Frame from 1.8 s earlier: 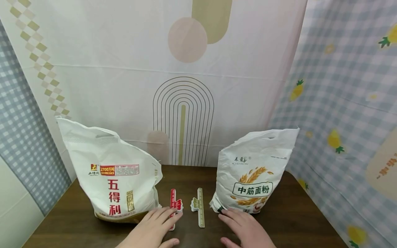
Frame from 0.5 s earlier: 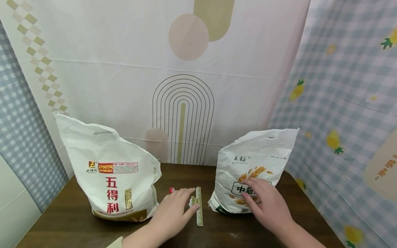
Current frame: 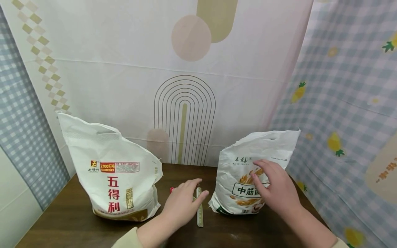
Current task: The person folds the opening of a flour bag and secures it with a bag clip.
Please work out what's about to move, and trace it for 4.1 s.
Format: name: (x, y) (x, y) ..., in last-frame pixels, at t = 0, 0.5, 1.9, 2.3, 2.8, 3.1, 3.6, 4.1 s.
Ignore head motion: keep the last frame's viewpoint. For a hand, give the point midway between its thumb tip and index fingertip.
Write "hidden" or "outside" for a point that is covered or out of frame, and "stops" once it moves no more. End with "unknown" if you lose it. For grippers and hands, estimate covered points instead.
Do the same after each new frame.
left hand: (207, 184) (215, 174) (226, 164) (226, 163) (225, 163) (225, 163) (226, 162) (232, 160)
right hand: (253, 168) (263, 150) (264, 136) (266, 136) (268, 138) (270, 142) (272, 150) (272, 151)

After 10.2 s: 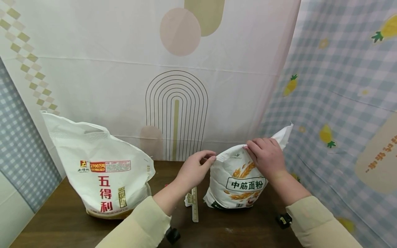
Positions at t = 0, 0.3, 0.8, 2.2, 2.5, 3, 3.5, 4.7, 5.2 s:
olive green bag clip: (194, 203) (194, 203) (194, 203) (195, 203) (196, 203) (196, 203) (195, 202) (194, 195) (190, 187)
left hand: (217, 156) (211, 164) (189, 193) (190, 200) (193, 198) (194, 197) (196, 196) (193, 191) (190, 183)

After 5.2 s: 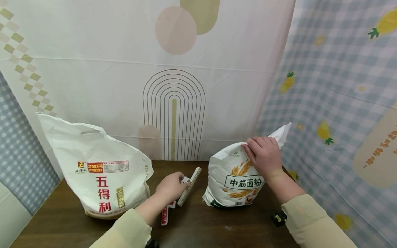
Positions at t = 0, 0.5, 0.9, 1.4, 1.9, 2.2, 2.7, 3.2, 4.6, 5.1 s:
olive green bag clip: (189, 186) (190, 175) (196, 168) (202, 162) (212, 158) (217, 155) (223, 151) (224, 152) (221, 154) (220, 154)
left hand: (189, 182) (188, 174) (193, 168) (198, 161) (210, 156) (213, 155) (219, 153) stops

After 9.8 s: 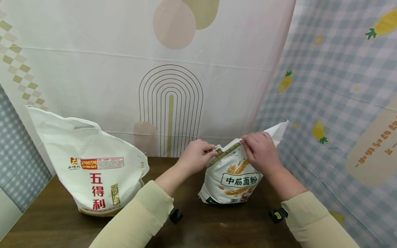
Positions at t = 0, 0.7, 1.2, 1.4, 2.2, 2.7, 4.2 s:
left hand: (219, 151) (220, 152) (220, 153) (220, 152) (219, 152) (219, 152) (197, 165)
right hand: (242, 140) (243, 141) (242, 141) (242, 141) (243, 138) (244, 136) (232, 175)

